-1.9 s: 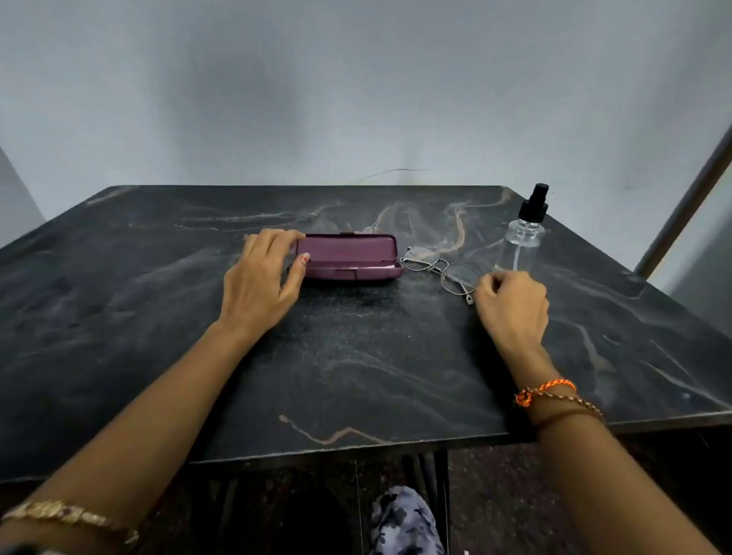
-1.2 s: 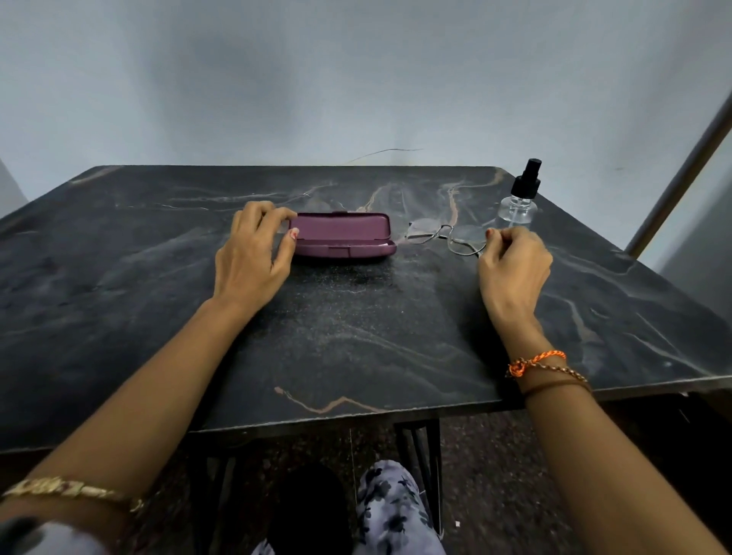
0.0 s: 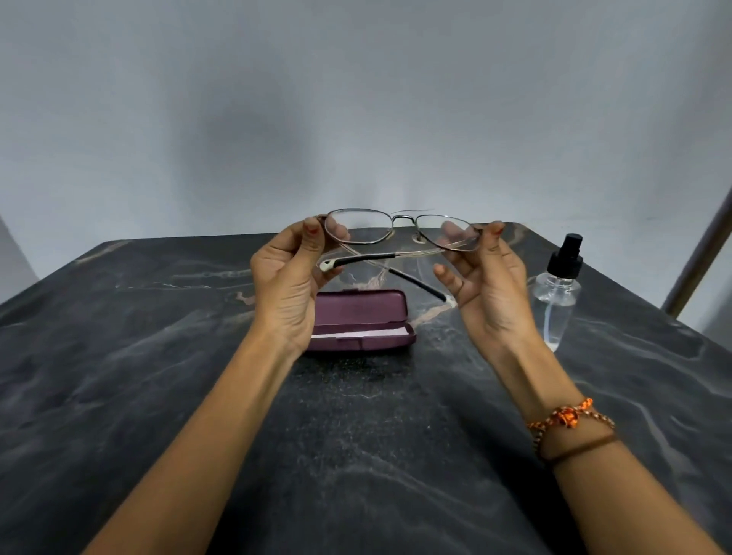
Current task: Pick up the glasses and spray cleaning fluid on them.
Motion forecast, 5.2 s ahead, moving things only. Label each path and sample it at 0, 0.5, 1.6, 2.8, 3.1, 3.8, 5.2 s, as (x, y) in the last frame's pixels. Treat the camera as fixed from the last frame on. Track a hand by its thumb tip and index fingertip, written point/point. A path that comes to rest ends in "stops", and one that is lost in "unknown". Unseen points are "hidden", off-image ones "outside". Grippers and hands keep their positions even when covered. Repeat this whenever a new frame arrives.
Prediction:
metal-framed glasses: (403, 228) (423, 230) (471, 233) (485, 217) (494, 224) (493, 229) (483, 220)
clear spray bottle with black nozzle: (557, 294) (557, 294) (557, 294) (530, 286) (546, 280) (543, 285) (555, 292)
left hand: (323, 220)/(340, 226) (341, 219)/(348, 217) (393, 244)/(374, 205) (427, 221)/(418, 210) (436, 227)/(427, 214) (436, 231)/(427, 216) (424, 224)/(411, 202)
right hand: (486, 227)/(454, 234) (505, 214)/(492, 224) (561, 202)/(559, 190) (494, 280)/(523, 209) (506, 270)/(537, 201) (505, 268)/(531, 206) (532, 277)/(592, 217)

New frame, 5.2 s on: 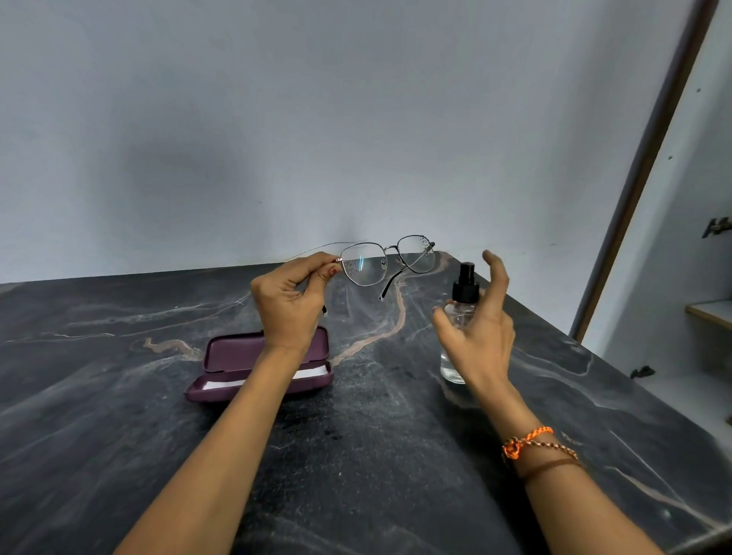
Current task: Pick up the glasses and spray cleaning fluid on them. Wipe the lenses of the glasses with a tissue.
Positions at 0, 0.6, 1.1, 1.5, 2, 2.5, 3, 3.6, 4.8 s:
metal-framed glasses: (390, 257) (387, 253) (242, 217) (178, 289) (173, 285) (181, 294) (172, 283) (192, 285) (258, 313)
white tissue: (240, 382) (240, 382) (240, 382) (240, 382) (231, 395) (233, 379) (250, 319) (259, 298) (271, 298)
left hand: (335, 263)/(320, 242) (330, 260)/(316, 239) (158, 235)/(136, 212) (97, 298)/(61, 268) (90, 301)/(52, 277) (104, 303)/(65, 277) (89, 297)/(39, 272) (106, 293)/(62, 269) (188, 317)/(164, 292)
right hand: (440, 308)/(485, 252) (428, 297)/(480, 255) (385, 315)/(393, 282) (305, 355)/(301, 360) (300, 377)/(310, 370) (298, 345)/(307, 356) (311, 293)/(290, 298) (327, 273)/(284, 271) (304, 294)/(304, 290)

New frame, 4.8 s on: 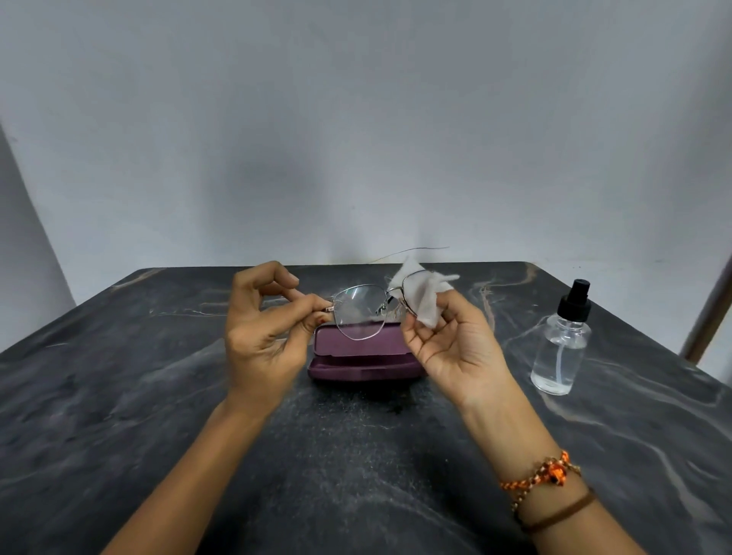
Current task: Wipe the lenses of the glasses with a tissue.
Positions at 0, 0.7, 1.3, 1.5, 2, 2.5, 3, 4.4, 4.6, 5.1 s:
metal-framed glasses: (388, 303) (390, 300) (408, 292) (406, 295) (408, 299) (401, 297) (393, 302) stops
white tissue: (420, 288) (423, 289) (442, 275) (440, 276) (438, 286) (434, 296) (425, 302) (426, 300) (422, 296) (424, 303)
left hand: (330, 302)/(318, 278) (327, 297)/(311, 267) (343, 298)/(346, 285) (342, 303)/(346, 291) (349, 307)/(351, 300) (337, 304)/(346, 289) (326, 299)/(318, 281) (328, 308)/(320, 288) stops
right hand: (420, 290)/(420, 287) (423, 280)/(421, 272) (443, 269)/(445, 265) (437, 271)/(441, 263) (438, 275)/(447, 268) (431, 287)/(434, 271) (429, 299)/(422, 282) (419, 295)/(425, 281) (421, 291)/(421, 278) (415, 299)/(423, 275)

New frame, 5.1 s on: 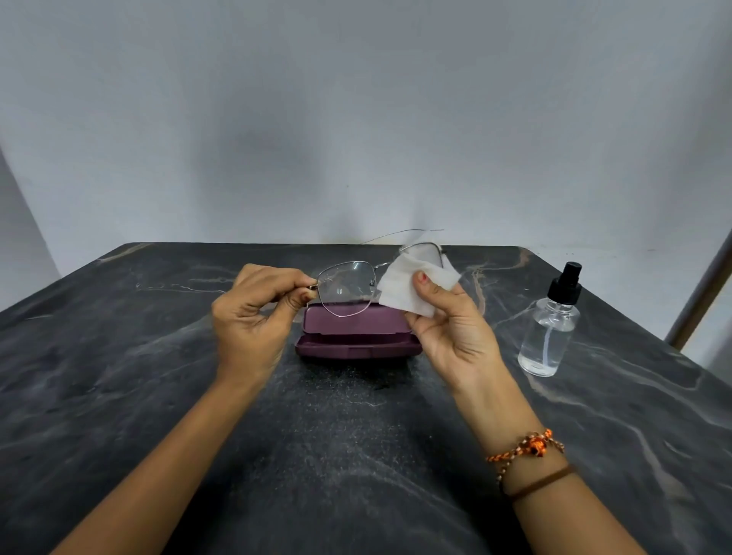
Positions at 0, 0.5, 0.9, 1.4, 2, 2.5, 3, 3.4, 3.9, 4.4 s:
metal-framed glasses: (382, 277) (388, 288) (387, 288) (396, 287) (387, 280) (388, 289) (382, 278) (380, 275) (383, 283) (384, 289)
white tissue: (414, 281) (420, 277) (418, 273) (426, 270) (421, 280) (414, 284) (422, 277) stops
left hand: (316, 282)/(308, 264) (324, 289)/(321, 272) (322, 288)/(319, 271) (333, 293)/(329, 278) (324, 289)/(321, 276) (328, 291)/(327, 278) (317, 287)/(312, 268) (313, 281)/(306, 260) (319, 287)/(309, 262) (321, 291)/(318, 269)
right hand: (405, 276)/(414, 252) (413, 271)/(424, 259) (418, 266)/(416, 260) (429, 263)/(428, 249) (411, 274)/(421, 256) (404, 280)/(412, 261) (414, 272)/(422, 248) (422, 270)/(416, 257) (420, 271)/(413, 267) (419, 270)/(412, 269)

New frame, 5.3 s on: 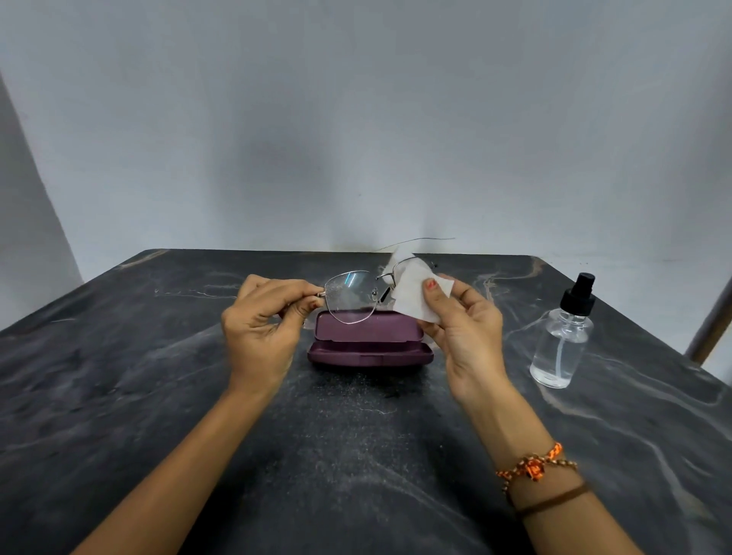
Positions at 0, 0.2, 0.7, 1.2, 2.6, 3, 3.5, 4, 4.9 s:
metal-framed glasses: (384, 285) (381, 284) (373, 267) (403, 286) (413, 291) (411, 300) (413, 294) (405, 267) (412, 280)
white tissue: (417, 287) (416, 287) (381, 295) (367, 303) (375, 298) (375, 304) (375, 317) (377, 319) (373, 309)
left hand: (328, 294)/(314, 272) (319, 285)/(312, 271) (311, 274)/(307, 266) (338, 298)/(336, 280) (345, 298)/(349, 290) (346, 300)/(350, 289) (337, 298)/(343, 292) (343, 299)/(343, 282) (337, 298)/(335, 276)
right hand: (424, 282)/(428, 277) (430, 283)/(429, 283) (396, 291)/(394, 289) (384, 296)/(365, 285) (395, 292)/(377, 283) (389, 293)/(371, 295) (387, 295)/(364, 303) (372, 309)/(371, 275) (376, 295)/(367, 278)

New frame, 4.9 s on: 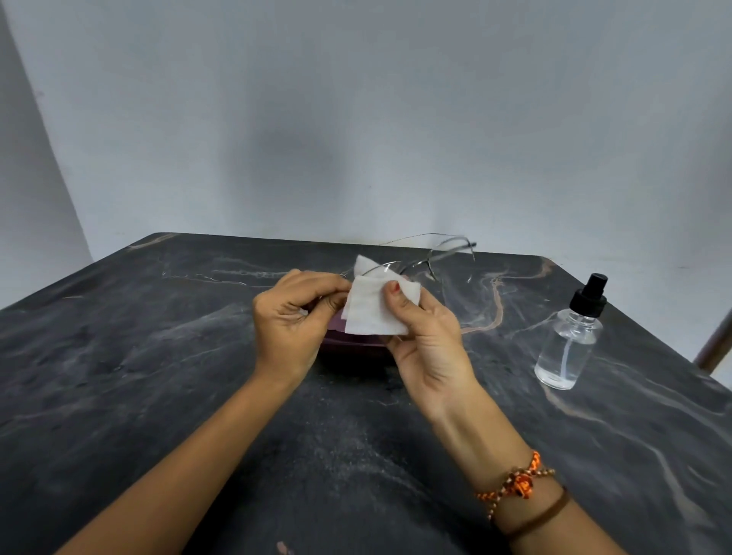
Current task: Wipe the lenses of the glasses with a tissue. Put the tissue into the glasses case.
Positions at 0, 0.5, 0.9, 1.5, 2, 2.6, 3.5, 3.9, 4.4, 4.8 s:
metal-framed glasses: (420, 272) (418, 264) (426, 280) (425, 271) (422, 271) (425, 292) (367, 244) stops
white tissue: (379, 300) (390, 294) (392, 290) (398, 293) (383, 301) (380, 313) (423, 298) (471, 306) (464, 363) (463, 365)
left hand: (343, 287)/(342, 264) (352, 292)/(347, 264) (376, 305)/(372, 290) (370, 299)/(362, 274) (350, 294)/(360, 302) (343, 295)/(356, 286) (303, 257)/(300, 241) (308, 262)/(306, 244) (304, 259)/(304, 245) (305, 256)/(304, 242)
right hand: (383, 285)/(375, 268) (398, 285)/(380, 265) (401, 273)/(389, 270) (394, 282)/(395, 266) (379, 285)/(401, 259) (373, 309)/(388, 274) (420, 292)/(422, 264) (474, 291)/(476, 289) (463, 342)/(473, 317) (456, 290)/(458, 278)

